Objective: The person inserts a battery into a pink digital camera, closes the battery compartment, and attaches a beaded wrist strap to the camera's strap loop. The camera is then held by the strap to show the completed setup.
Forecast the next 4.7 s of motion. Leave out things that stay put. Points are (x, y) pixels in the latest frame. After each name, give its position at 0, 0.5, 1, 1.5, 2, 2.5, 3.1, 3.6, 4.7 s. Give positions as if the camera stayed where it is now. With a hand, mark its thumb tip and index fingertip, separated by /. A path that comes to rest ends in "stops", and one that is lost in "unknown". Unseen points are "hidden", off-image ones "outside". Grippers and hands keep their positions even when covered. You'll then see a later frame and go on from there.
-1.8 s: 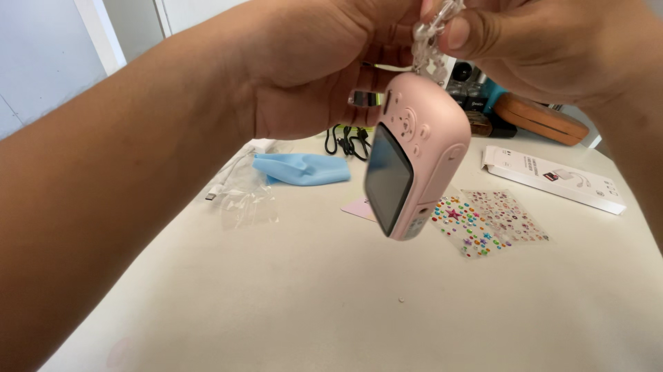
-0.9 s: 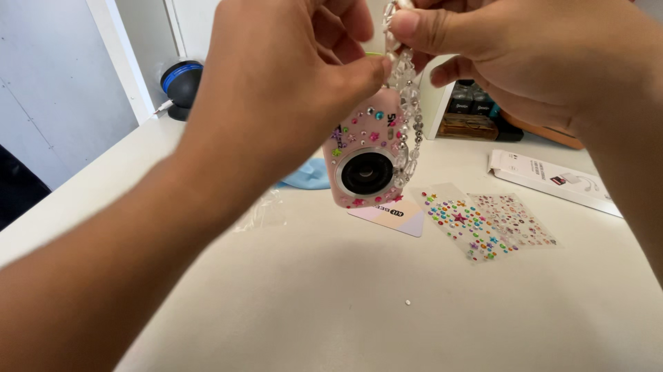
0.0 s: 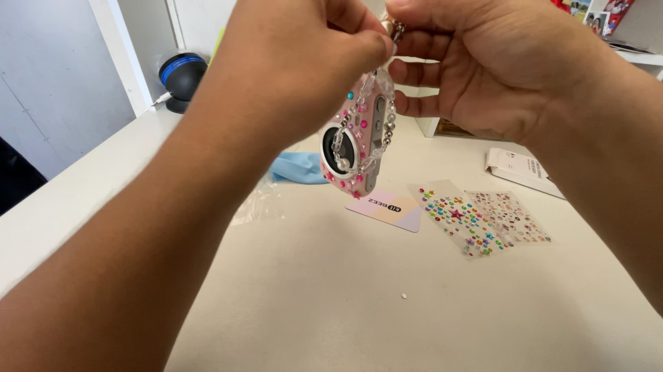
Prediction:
pink digital camera: (357, 139) (360, 141) (361, 168) (373, 148) (395, 151) (415, 162) (408, 197) stops
clear and pearl beaded wrist strap: (384, 114) (401, 87) (404, 112) (417, 55) (401, 76) (412, 82) (416, 128) (416, 125) (427, 95)
left hand: (371, 47)/(369, 55) (396, 43)/(391, 49) (395, 54)/(398, 59) (423, 29)/(417, 48) (433, 31)/(394, 59) (422, 25)/(412, 36) (409, 98)/(394, 114) (431, 56)/(430, 85) outside/(424, 31)
right hand: (398, 1)/(398, 23) (401, 10)/(405, 30) (415, 90)/(414, 51) (430, 71)/(426, 85) (417, 66)/(416, 69) (455, 78)/(442, 87) (449, 109)/(437, 118) (456, 112)/(447, 128) (460, 108)/(445, 116)

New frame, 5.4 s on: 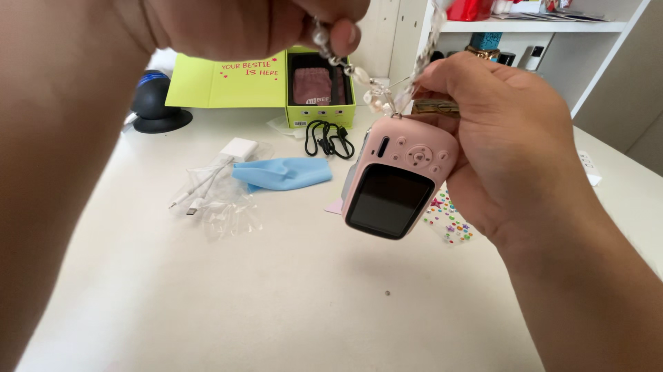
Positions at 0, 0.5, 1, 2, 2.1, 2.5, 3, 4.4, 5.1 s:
pink digital camera: (399, 177) (388, 188) (364, 201) (370, 193) (370, 186) (372, 207) (374, 208) (384, 225) (361, 206)
clear and pearl beaded wrist strap: (375, 83) (359, 96) (344, 110) (324, 117) (330, 100) (357, 144) (374, 144) hidden hidden
left hand: (390, 22)/(382, 46) (397, 49)/(384, 65) (394, 106)/(376, 109) (355, 125)/(348, 128) (360, 89)/(379, 91) (367, 107)/(323, 122) (375, 51)/(364, 75) unknown
right hand: (436, 68)/(426, 79) (443, 61)/(423, 69) (430, 67)/(409, 77) (448, 49)/(421, 57) (452, 46)/(424, 48) (432, 54)/(388, 79) (438, 62)/(412, 78) (437, 80)/(424, 88) (355, 128)/(335, 116)

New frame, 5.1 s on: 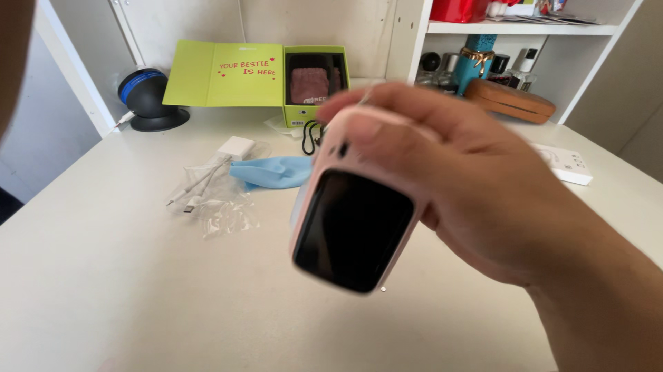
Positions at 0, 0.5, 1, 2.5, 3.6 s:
pink digital camera: (363, 202) (340, 139) (419, 50) (424, 67) (441, 60)
clear and pearl beaded wrist strap: hidden hidden (597, 168) (399, 180) (450, 191)
right hand: (359, 122)/(338, 111) (423, 75)/(356, 87) outside (492, 60)/(393, 102) (498, 63)/(460, 68)

